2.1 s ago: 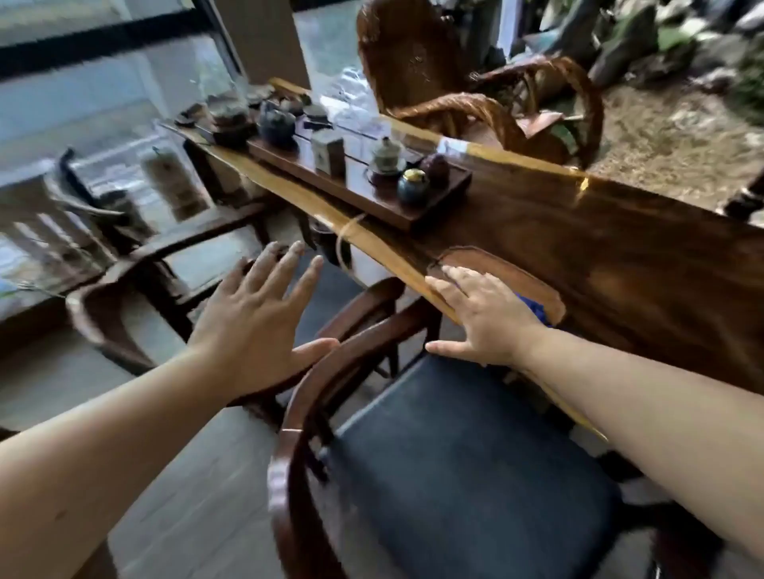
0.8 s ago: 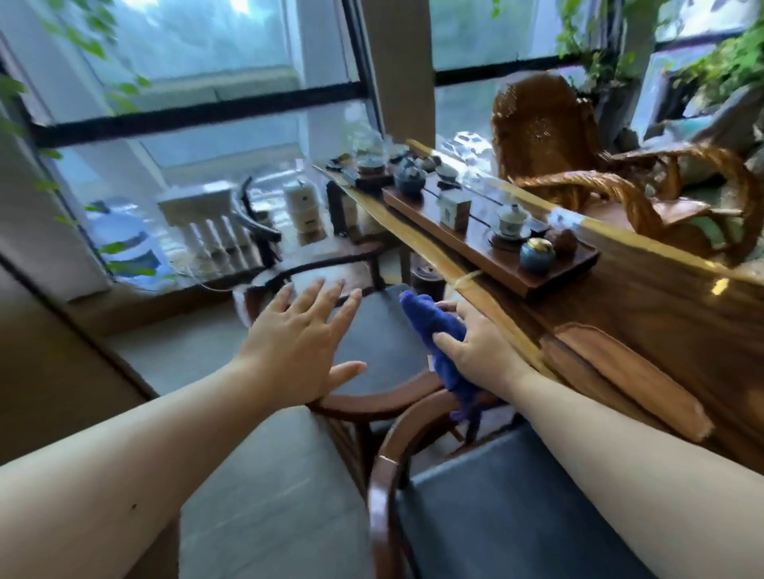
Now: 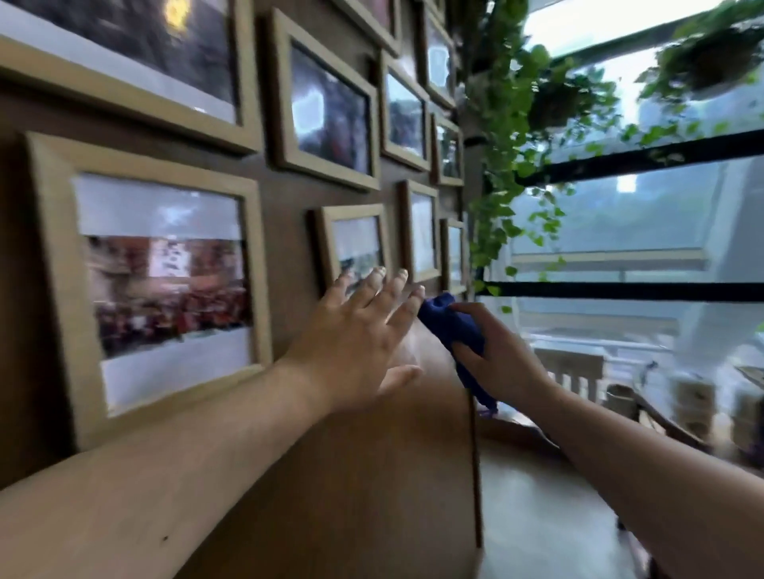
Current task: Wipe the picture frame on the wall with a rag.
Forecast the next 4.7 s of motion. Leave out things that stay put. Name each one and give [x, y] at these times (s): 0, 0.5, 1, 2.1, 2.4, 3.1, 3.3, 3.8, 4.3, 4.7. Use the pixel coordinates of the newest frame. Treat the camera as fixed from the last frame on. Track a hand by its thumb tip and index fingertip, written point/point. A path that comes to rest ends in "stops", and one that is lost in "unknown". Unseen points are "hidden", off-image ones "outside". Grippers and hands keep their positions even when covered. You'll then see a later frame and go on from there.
blue rag: [455, 332] [302, 240] [120, 210] [143, 289] [150, 338] [210, 243] [177, 111] outside outside [190, 19]
left hand: [423, 365]/[414, 284] [213, 262]/[182, 165] [108, 292]/[53, 137] [102, 299]/[46, 138] [107, 297]/[47, 135] [111, 262]/[50, 127] [95, 159]/[4, 14] [55, 49]/outside [54, 49]/outside [54, 49]/outside
right hand: [455, 346]/[448, 308] [300, 270]/[286, 221] [158, 277]/[121, 204] [201, 335]/[159, 286] [214, 375]/[165, 325] [260, 295]/[224, 240] [215, 182]/[178, 113] outside [91, 16]/outside [226, 76]/[204, 14]

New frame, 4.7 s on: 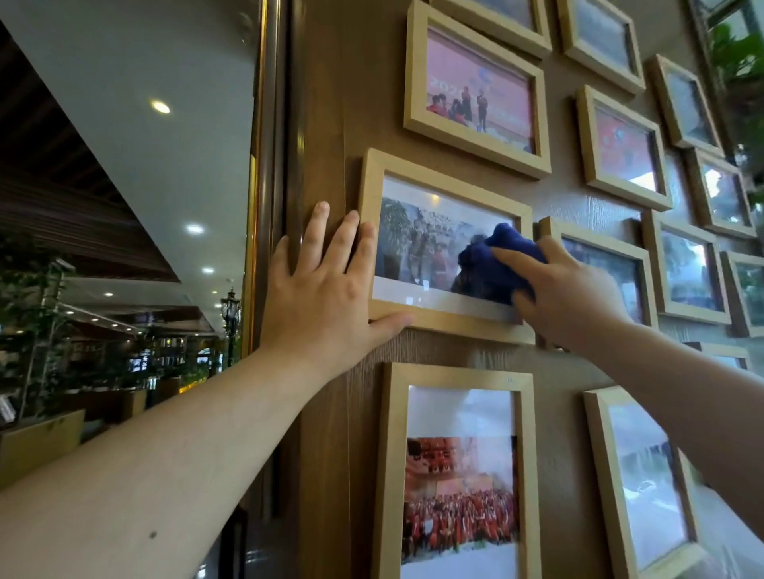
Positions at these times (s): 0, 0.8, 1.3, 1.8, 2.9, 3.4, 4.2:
blue rag: [499, 263] [534, 282] [625, 281] [585, 257] [625, 300] [594, 316] [655, 413]
left hand: [416, 307]/[365, 220] [418, 317]/[364, 227] [559, 325]/[510, 226] [605, 332]/[571, 253] [598, 339]/[569, 258] [599, 339]/[567, 260] [643, 448]/[619, 363]
right hand: [511, 287]/[498, 245] [546, 311]/[526, 263] [630, 311]/[619, 267] [589, 281]/[584, 239] [635, 315]/[626, 277] [601, 338]/[582, 298] [664, 448]/[648, 402]

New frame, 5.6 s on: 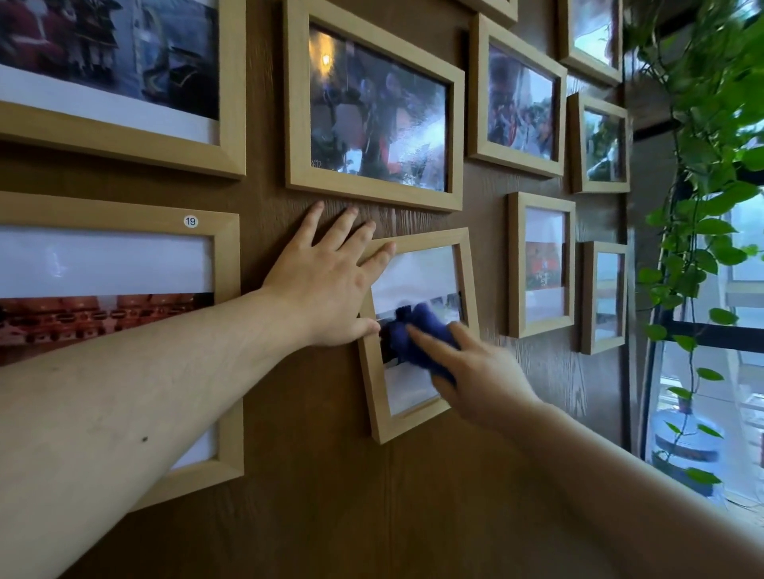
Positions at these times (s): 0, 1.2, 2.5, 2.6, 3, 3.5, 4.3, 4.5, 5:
blue rag: [419, 335] [470, 344] [546, 226] [543, 227] [561, 241] [553, 269] [550, 309] [567, 307] [601, 306]
left hand: [389, 318]/[397, 230] [388, 321]/[402, 243] [535, 256]/[532, 190] [532, 258]/[531, 190] [529, 262]/[527, 192] [529, 262]/[526, 192] [527, 264]/[524, 194] [525, 264]/[524, 194] [556, 280]/[553, 218]
right hand: [430, 371]/[413, 325] [489, 373]/[460, 337] [549, 244]/[544, 210] [545, 245]/[539, 211] [561, 261]/[556, 227] [558, 291]/[548, 260] [565, 325]/[540, 304] [581, 326]/[559, 302] [615, 321]/[602, 280]

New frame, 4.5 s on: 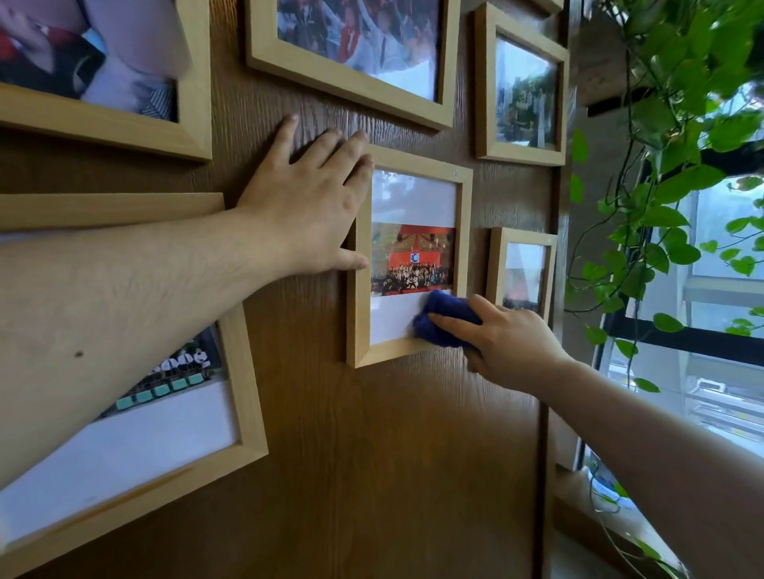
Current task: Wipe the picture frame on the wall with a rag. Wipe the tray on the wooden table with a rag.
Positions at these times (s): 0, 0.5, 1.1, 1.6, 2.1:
blue rag: [445, 320] [479, 326] outside hidden hidden
left hand: [371, 258]/[369, 145] [390, 288]/[393, 184] outside/[582, 485] unknown
right hand: [462, 348]/[436, 312] [495, 349]/[483, 288] outside unknown

